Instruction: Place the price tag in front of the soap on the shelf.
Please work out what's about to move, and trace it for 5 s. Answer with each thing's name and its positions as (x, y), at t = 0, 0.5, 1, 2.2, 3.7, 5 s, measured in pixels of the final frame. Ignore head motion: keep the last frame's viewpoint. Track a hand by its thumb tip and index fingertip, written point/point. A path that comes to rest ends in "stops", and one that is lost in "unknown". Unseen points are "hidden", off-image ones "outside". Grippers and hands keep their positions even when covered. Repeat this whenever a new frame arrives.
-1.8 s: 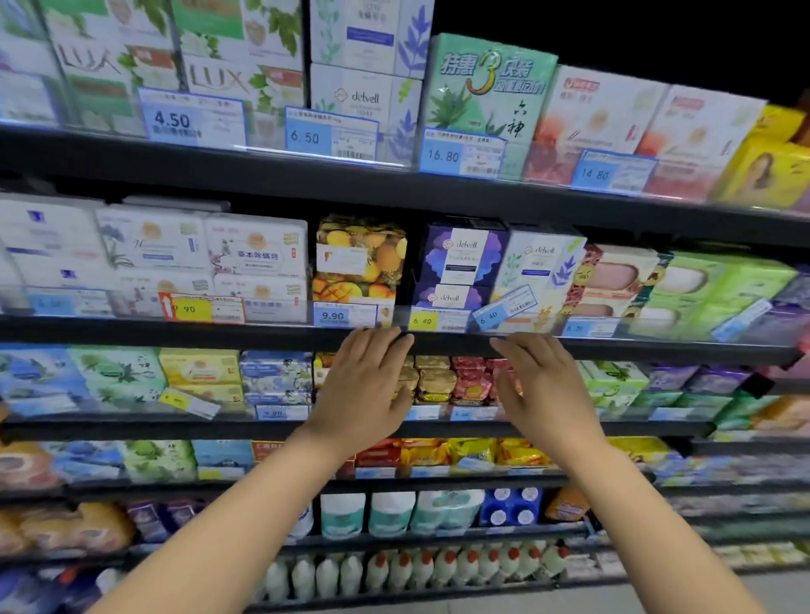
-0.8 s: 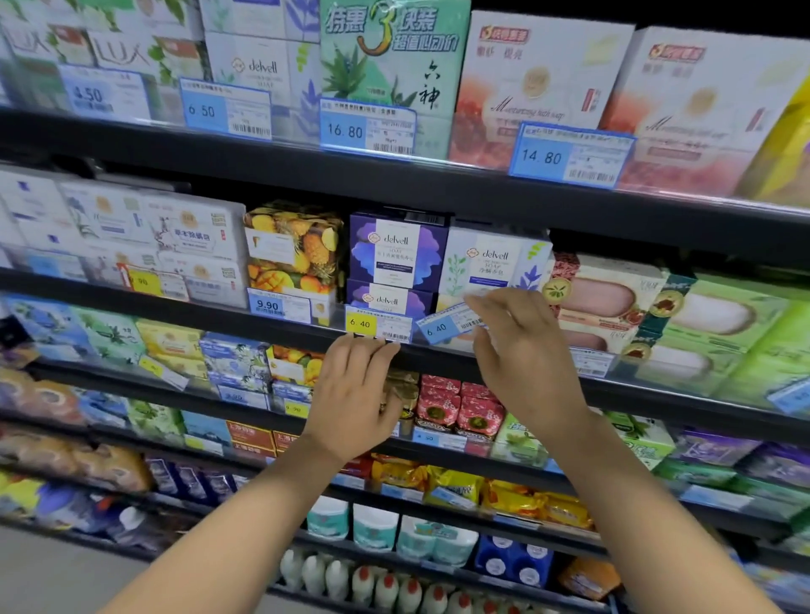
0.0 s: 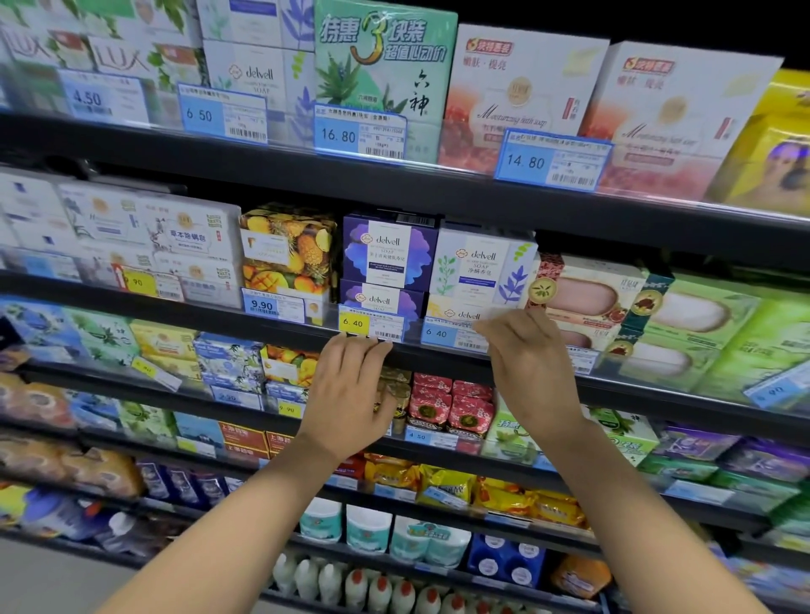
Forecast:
blue 5.90 price tag: (782, 385) (782, 385) (782, 385) (782, 385) (801, 389) (795, 386)
left hand: (386, 385)/(380, 345) (387, 386)/(381, 347) (375, 390)/(381, 346) (668, 445)/(657, 398) (688, 449)/(685, 400) (685, 462)/(686, 403)
right hand: (505, 341)/(485, 323) (502, 346)/(479, 326) (445, 353)/(431, 330) (807, 482)/(801, 441) outside outside

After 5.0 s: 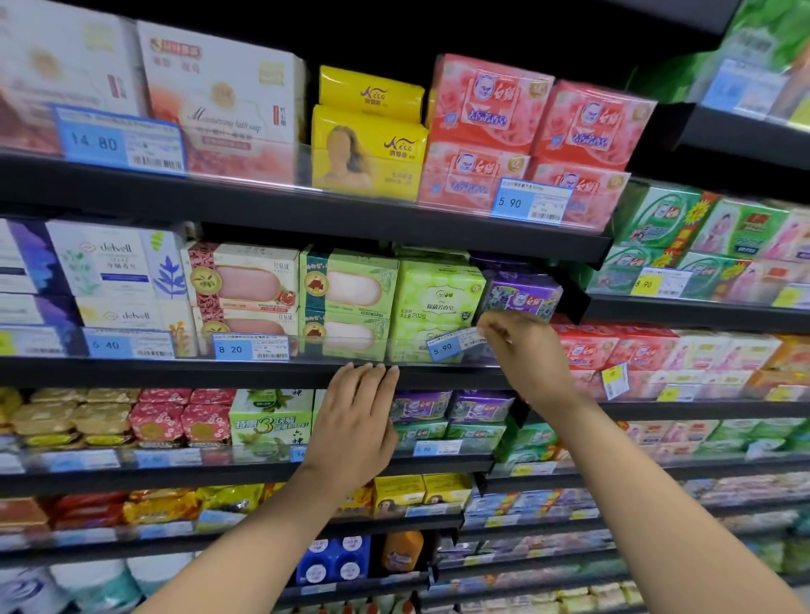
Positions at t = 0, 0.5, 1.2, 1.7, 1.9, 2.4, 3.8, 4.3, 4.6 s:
yellow 8.90 price tag: (615, 381) (615, 381) (615, 381) (615, 381) (615, 381) (615, 381) (615, 381) (596, 388) (590, 391)
left hand: (387, 424)/(386, 371) (385, 426)/(386, 371) (382, 429)/(385, 372) (379, 440)/(384, 376) (395, 429)/(396, 365) (570, 470)/(558, 399) (578, 437)/(552, 408) stops
right hand: (488, 329)/(484, 334) (486, 346)/(481, 336) (482, 367)/(470, 341) (480, 373)/(469, 337) (497, 386)/(498, 350) (711, 471)/(704, 430) (635, 402)/(631, 379) (622, 404)/(613, 379) (614, 405)/(607, 382)

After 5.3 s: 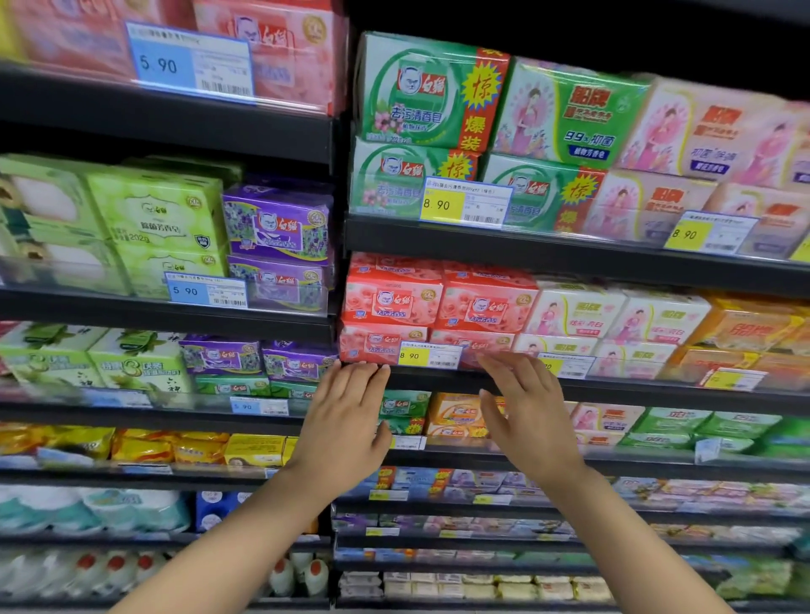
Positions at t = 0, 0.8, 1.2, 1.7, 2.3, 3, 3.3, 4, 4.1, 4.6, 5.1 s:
left hand: (383, 426)/(380, 374) (636, 448)/(605, 406) (768, 456)/(745, 399) outside outside outside outside outside outside outside outside
right hand: (486, 391)/(483, 358) (712, 449)/(704, 409) outside outside outside outside outside outside outside outside outside

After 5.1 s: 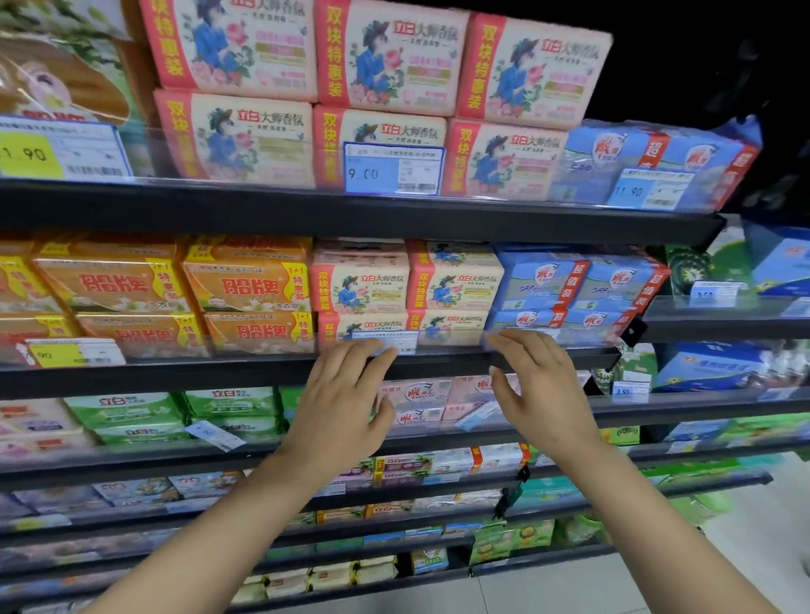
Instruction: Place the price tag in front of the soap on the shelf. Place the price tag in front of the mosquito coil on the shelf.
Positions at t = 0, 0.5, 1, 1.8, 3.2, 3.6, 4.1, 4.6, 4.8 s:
blue 3.50 price tag: (714, 294) (714, 294) (714, 294) (714, 294) (720, 296) (756, 287) (754, 297) (744, 299) (740, 301)
left hand: (387, 394)/(387, 353) (487, 397)/(477, 359) (496, 401)/(472, 361) (689, 375)/(662, 327) (681, 372)/(669, 329) (704, 350)/(677, 314) (702, 337)/(676, 305) (700, 331)/(678, 303) (693, 332)/(672, 303)
right hand: (496, 365)/(491, 336) (557, 362)/(550, 330) (552, 360)/(540, 327) (761, 387)/(744, 357) (746, 297)/(727, 280) (781, 287)/(770, 278) (783, 296)/(760, 295) (769, 298)/(752, 295) (764, 301)/(751, 297)

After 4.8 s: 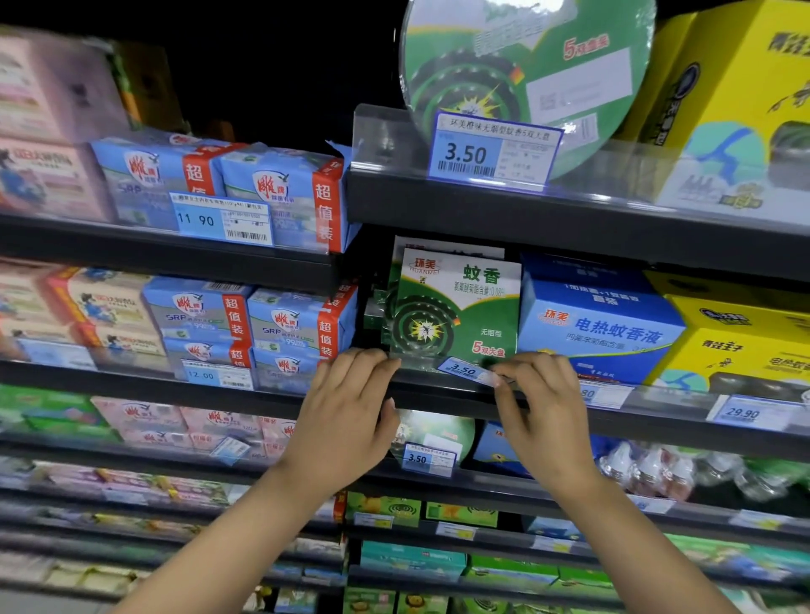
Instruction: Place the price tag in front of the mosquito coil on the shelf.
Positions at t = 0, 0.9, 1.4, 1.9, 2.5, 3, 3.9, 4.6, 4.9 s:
blue 3.50 price tag: (470, 371) (470, 392) (468, 389) (469, 392) (434, 407) (432, 399) (426, 391) (440, 371) (451, 348)
left hand: (389, 399)/(389, 360) (396, 399)/(397, 361) (378, 399)/(374, 359) (376, 398)/(376, 371) (363, 405)/(356, 360) (363, 400)/(363, 356) (382, 403)/(386, 363) (392, 398)/(394, 361) (391, 400)/(394, 362)
right hand: (498, 376)/(495, 368) (499, 387)/(491, 381) (497, 385)/(490, 380) (499, 390)/(490, 387) (461, 404)/(458, 400) (460, 395)/(455, 391) (455, 384)/(448, 378) (466, 369)/(462, 370) (485, 351)/(473, 343)

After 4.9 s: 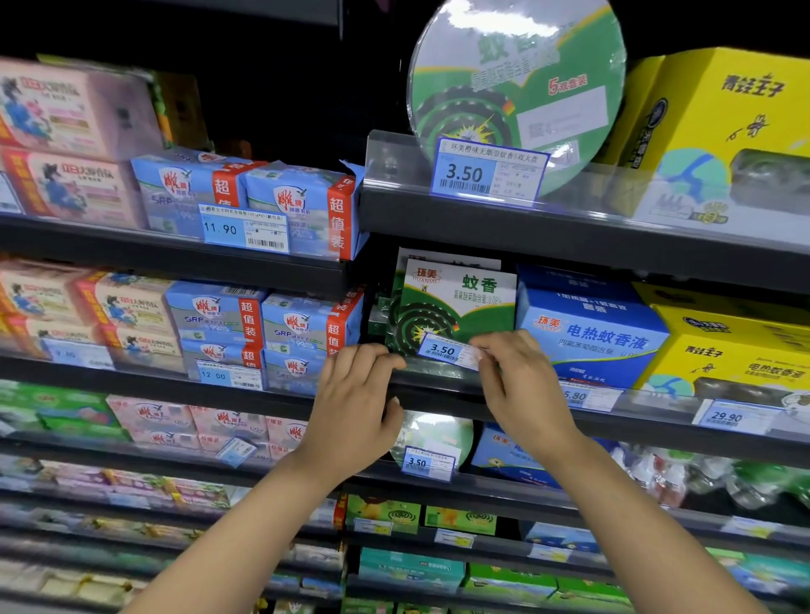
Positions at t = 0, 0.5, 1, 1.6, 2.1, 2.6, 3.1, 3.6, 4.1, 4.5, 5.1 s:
blue 3.50 price tag: (451, 351) (427, 360) (429, 373) (428, 374) (429, 373) (429, 373) (429, 373) hidden hidden hidden hidden
left hand: (394, 399)/(397, 364) (394, 403)/(395, 366) (386, 409)/(394, 366) (388, 401)/(397, 356) (437, 429)/(441, 377) (595, 458)/(584, 406) (764, 511)/(737, 456) outside outside outside outside
right hand: (482, 354)/(471, 347) (458, 353)/(445, 344) (476, 375)/(455, 356) (463, 386)/(452, 356) (555, 439)/(564, 405) (702, 476)/(699, 437) outside outside outside outside outside

